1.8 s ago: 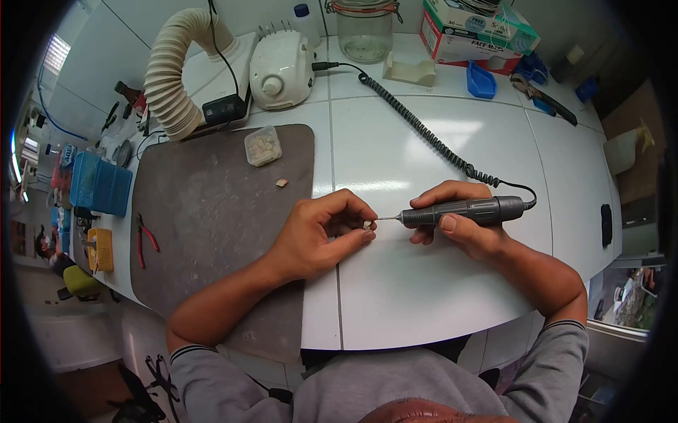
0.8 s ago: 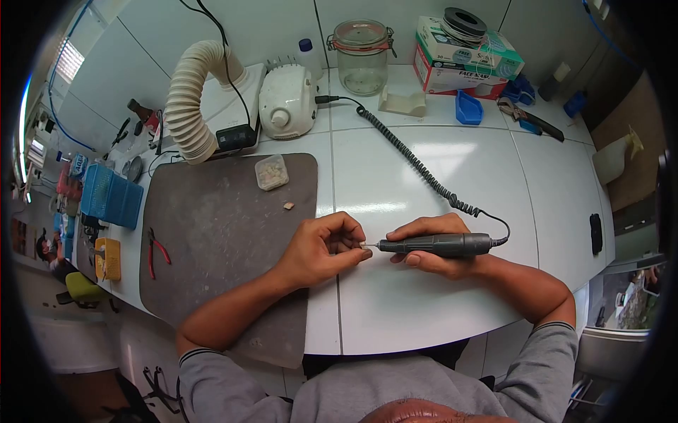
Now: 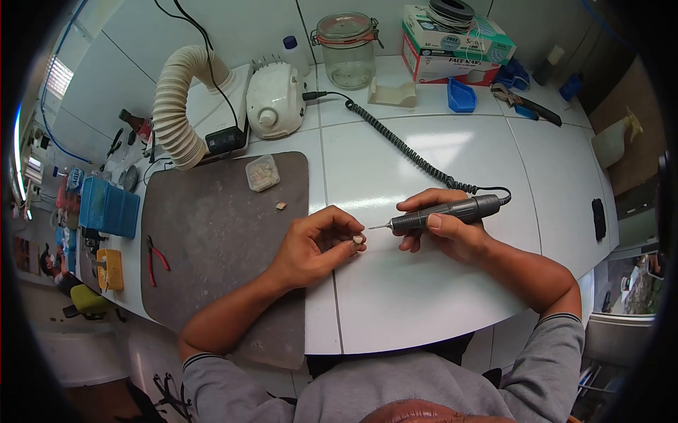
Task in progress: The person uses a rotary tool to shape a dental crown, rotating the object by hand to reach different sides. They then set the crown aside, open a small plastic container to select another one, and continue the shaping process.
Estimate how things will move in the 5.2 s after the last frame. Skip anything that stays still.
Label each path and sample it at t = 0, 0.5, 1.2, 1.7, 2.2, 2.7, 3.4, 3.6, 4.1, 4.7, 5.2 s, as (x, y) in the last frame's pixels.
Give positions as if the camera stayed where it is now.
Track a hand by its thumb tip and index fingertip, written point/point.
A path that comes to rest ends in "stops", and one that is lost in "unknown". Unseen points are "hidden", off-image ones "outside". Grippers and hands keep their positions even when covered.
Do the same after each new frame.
dark gray rotary tool handpiece: (446, 215) (447, 210) (446, 211) (445, 212) (444, 213) (444, 221) (436, 234) (436, 233) (433, 236) stops
left hand: (354, 245)/(358, 235) (354, 248)/(358, 240) (356, 254)/(361, 250) (356, 257)/(359, 251) (357, 257)/(360, 241) (357, 252)/(359, 238) (358, 256)/(360, 243) (358, 254)/(357, 240) (355, 254)/(356, 242) (357, 256)/(357, 243) (354, 259)/(354, 247)
right hand: (430, 221)/(399, 210) (431, 219)/(402, 208) (429, 216)/(400, 208) (428, 217)/(400, 207) (429, 217)/(399, 209) (431, 229)/(401, 215) (414, 247)/(391, 229) (414, 246)/(391, 228) (410, 253)/(388, 231) stops

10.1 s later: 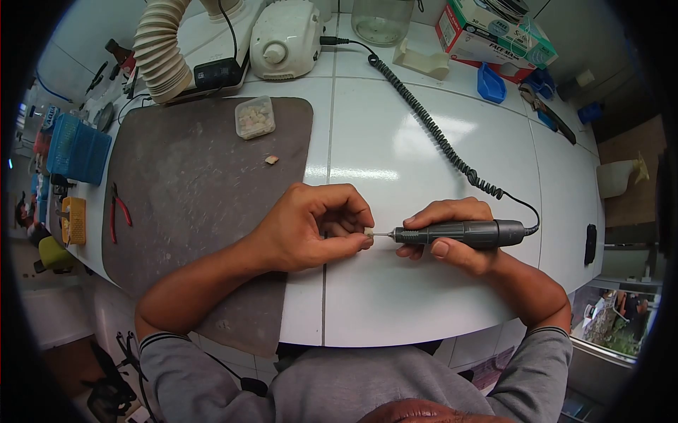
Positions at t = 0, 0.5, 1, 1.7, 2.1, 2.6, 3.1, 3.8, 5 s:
right hand: (431, 246)/(407, 222) (431, 246)/(406, 224) (428, 248)/(405, 222) (423, 250)/(403, 223) (424, 250)/(404, 223) (428, 249)/(405, 223) (439, 229)/(412, 208) (428, 242)/(407, 218) (427, 247)/(406, 222)

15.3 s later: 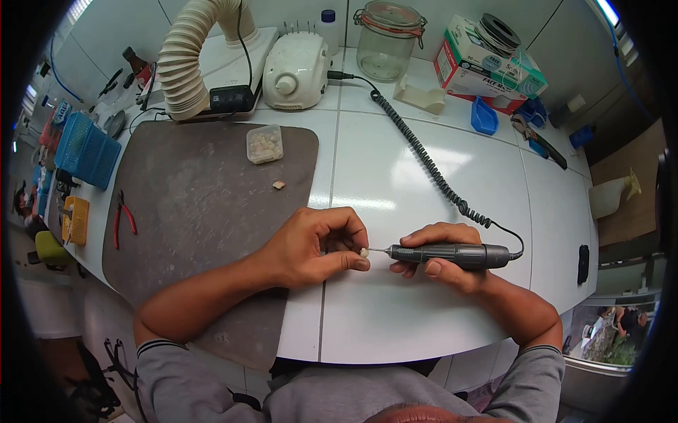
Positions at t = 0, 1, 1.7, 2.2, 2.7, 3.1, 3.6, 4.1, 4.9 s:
right hand: (425, 265)/(404, 244) (422, 271)/(402, 247) (422, 271)/(400, 249) (422, 271)/(401, 247) (421, 272)/(400, 249) (419, 275)/(399, 249) stops

